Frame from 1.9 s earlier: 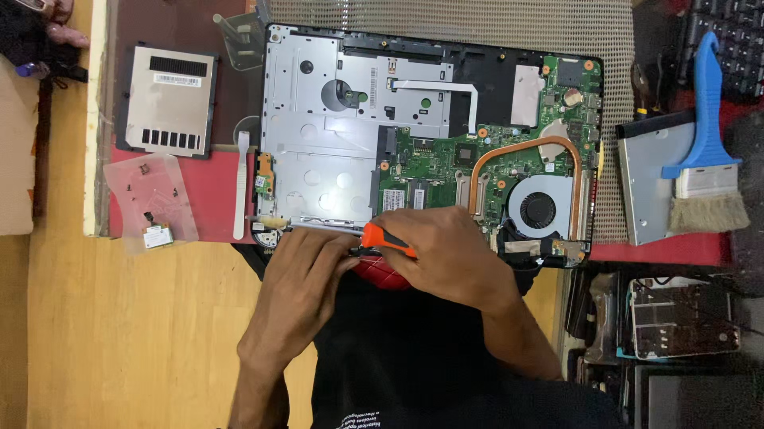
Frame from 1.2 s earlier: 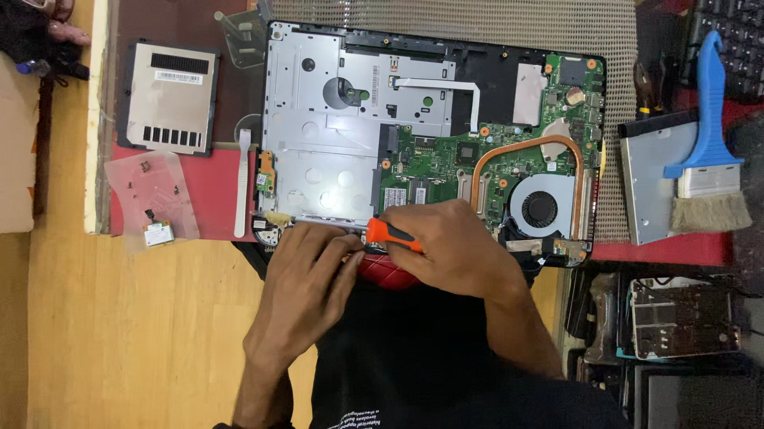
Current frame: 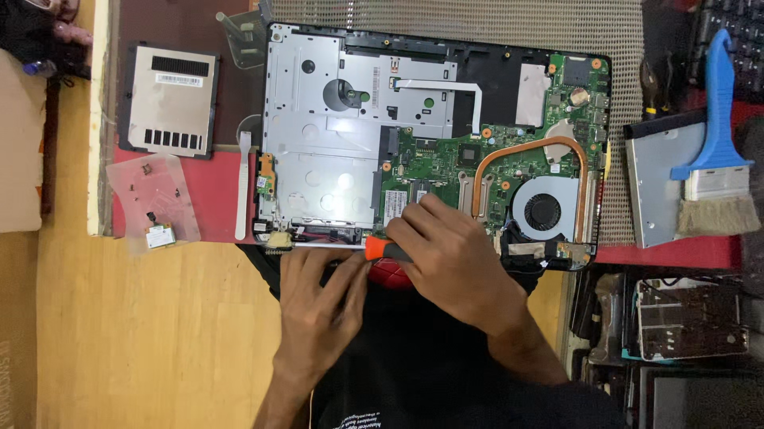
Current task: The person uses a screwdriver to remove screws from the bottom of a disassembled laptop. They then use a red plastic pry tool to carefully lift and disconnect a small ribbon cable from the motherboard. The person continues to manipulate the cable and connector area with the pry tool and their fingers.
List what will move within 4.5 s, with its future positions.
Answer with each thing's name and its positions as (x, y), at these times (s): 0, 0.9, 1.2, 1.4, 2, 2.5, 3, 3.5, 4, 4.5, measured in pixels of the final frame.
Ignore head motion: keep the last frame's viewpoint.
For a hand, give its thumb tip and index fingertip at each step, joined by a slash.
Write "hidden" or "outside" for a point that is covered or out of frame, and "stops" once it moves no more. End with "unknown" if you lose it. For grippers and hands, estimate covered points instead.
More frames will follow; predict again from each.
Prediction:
orange and black screwdriver: (370, 248) (373, 268) (373, 266) (373, 263) (374, 257) (382, 269) (384, 252) (378, 273) (373, 267) (385, 245)
right hand: (399, 234)/(399, 238) (375, 244)/(390, 246) (371, 254)/(387, 244) (370, 257)/(384, 242) (395, 241)/(387, 242) (376, 255)/(382, 257) (376, 246)/(387, 249) (367, 266)/(384, 262) (380, 245)/(384, 255) (384, 237)/(386, 236)

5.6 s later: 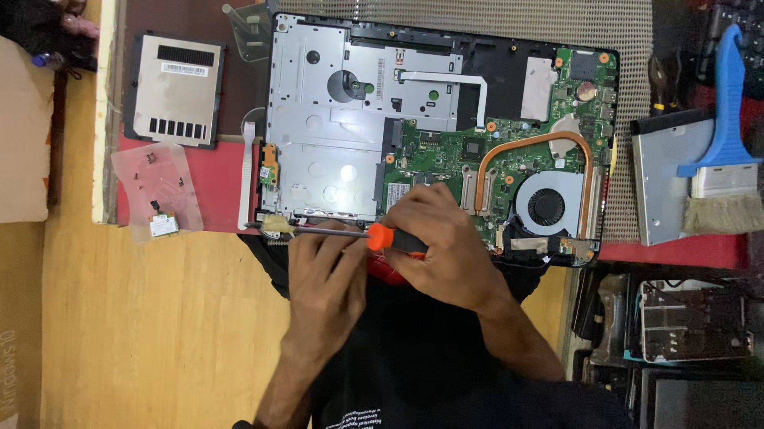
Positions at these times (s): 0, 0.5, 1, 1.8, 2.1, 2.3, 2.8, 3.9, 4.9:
orange and black screwdriver: (374, 236) (396, 217) (389, 247) (547, 161) (463, 201) (400, 248) (387, 242) (376, 226) (380, 222)
left hand: (362, 245)/(368, 239) (365, 249)/(379, 241) (362, 240)/(376, 235) (375, 239)/(377, 235) (377, 240)/(375, 236) (373, 239)/(372, 236) (373, 248)/(376, 242) (362, 257)/(368, 244) (367, 250)/(367, 243)
right hand: (377, 241)/(390, 237) (398, 224)/(390, 213) (395, 239)/(396, 241) (539, 183)/(559, 172) (459, 223)/(464, 204) (394, 237)/(393, 236) (398, 241)/(393, 232) (390, 244)/(396, 240) (383, 242)/(399, 232)

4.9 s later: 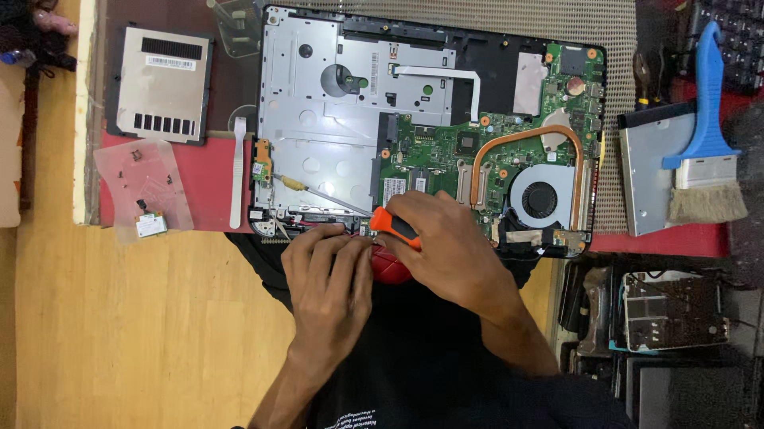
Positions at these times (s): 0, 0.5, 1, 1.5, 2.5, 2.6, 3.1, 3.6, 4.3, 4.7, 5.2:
orange and black screwdriver: (376, 218) (376, 218) (375, 218) (375, 225) stops
right hand: (380, 239)/(396, 228) (376, 235)/(392, 221) (376, 236)/(390, 220) (382, 234)/(388, 223) (386, 223)/(396, 226) (385, 223)/(396, 225) (384, 226)/(394, 227) (381, 225)/(393, 225) (400, 227)/(397, 224) (390, 223)/(395, 221) (387, 225)/(391, 224)

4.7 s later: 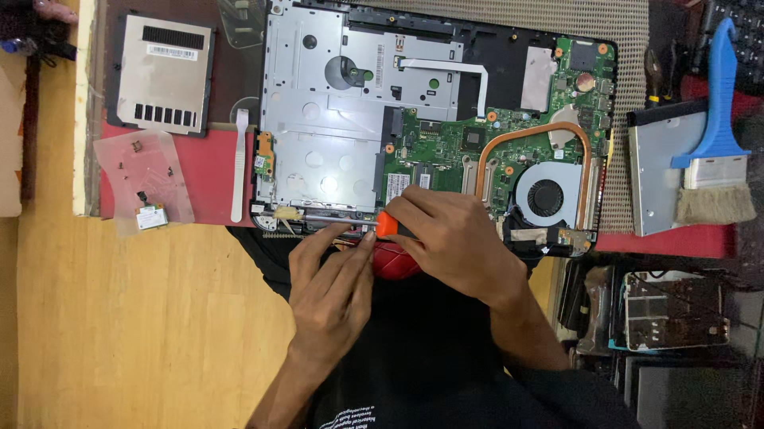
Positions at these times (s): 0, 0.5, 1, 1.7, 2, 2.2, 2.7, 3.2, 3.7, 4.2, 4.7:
orange and black screwdriver: (382, 223) (378, 225) (379, 226) (506, 69) outside (455, 10) (451, 4) stops
thin yellow and red pry tool: (611, 145) (611, 145) (611, 145) hidden hidden hidden (616, 149) (617, 153) (616, 187) (474, 263) (406, 245)
left hand: (366, 251)/(373, 235) (365, 247)/(371, 237) (365, 245)/(370, 239) (371, 247)/(375, 235) (374, 252)/(382, 240) (381, 250)/(388, 245) (377, 246)/(383, 241) (376, 244)/(380, 239) stops
right hand: (392, 220)/(397, 218) (389, 221)/(394, 221) (383, 225)/(394, 220) (507, 81)/(524, 56) (473, 1)/(477, 1) (530, 12)/(527, 2) (615, 164)/(628, 166) (620, 171)/(622, 176) (618, 205)/(627, 202) (454, 254)/(446, 251) (409, 250)/(405, 248)

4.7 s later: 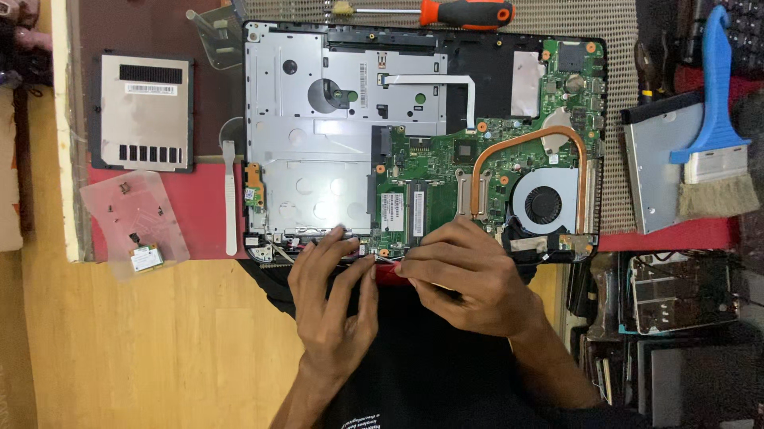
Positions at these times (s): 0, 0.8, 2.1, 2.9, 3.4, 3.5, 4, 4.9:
left hand: (371, 265)/(373, 259) (364, 264)/(369, 256) (351, 258)/(372, 244) (364, 250)/(372, 236) (364, 254)/(371, 241) (365, 254)/(371, 240) (366, 252)/(373, 239) (373, 261)/(375, 245)

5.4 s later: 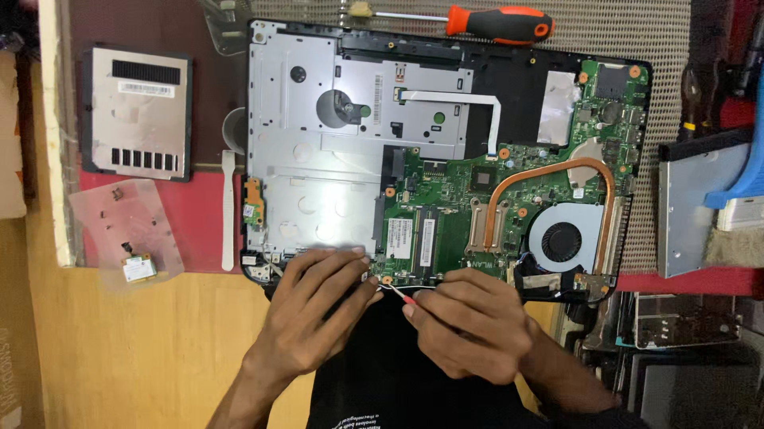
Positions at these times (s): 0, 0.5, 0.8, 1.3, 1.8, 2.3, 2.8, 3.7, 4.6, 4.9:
thin yellow and red pry tool: (409, 302) (398, 300) (402, 297) (402, 297) (404, 300) (402, 297) (402, 301) (401, 297) (401, 298) (452, 314)
thin red and black cable with connector: hidden hidden hidden hidden (313, 269) (313, 269) (313, 269) (313, 269) (344, 278) (340, 276)
left hand: (378, 289)/(375, 283) (369, 285)/(373, 275) (359, 286)/(373, 276) (366, 296)/(373, 282) (369, 295)/(376, 282) (375, 292)/(374, 285) (376, 291)/(375, 281) (374, 294)/(371, 284) (359, 290)/(361, 284) (370, 291)/(367, 288)
right hand: (404, 311)/(412, 319) (405, 311)/(400, 310) (410, 310)/(404, 310) (403, 309)/(405, 311) (407, 311)/(407, 311) (406, 312)/(405, 308) (409, 315)/(403, 310) (409, 311)/(402, 306) (404, 308)/(403, 312) (431, 299)/(421, 298)

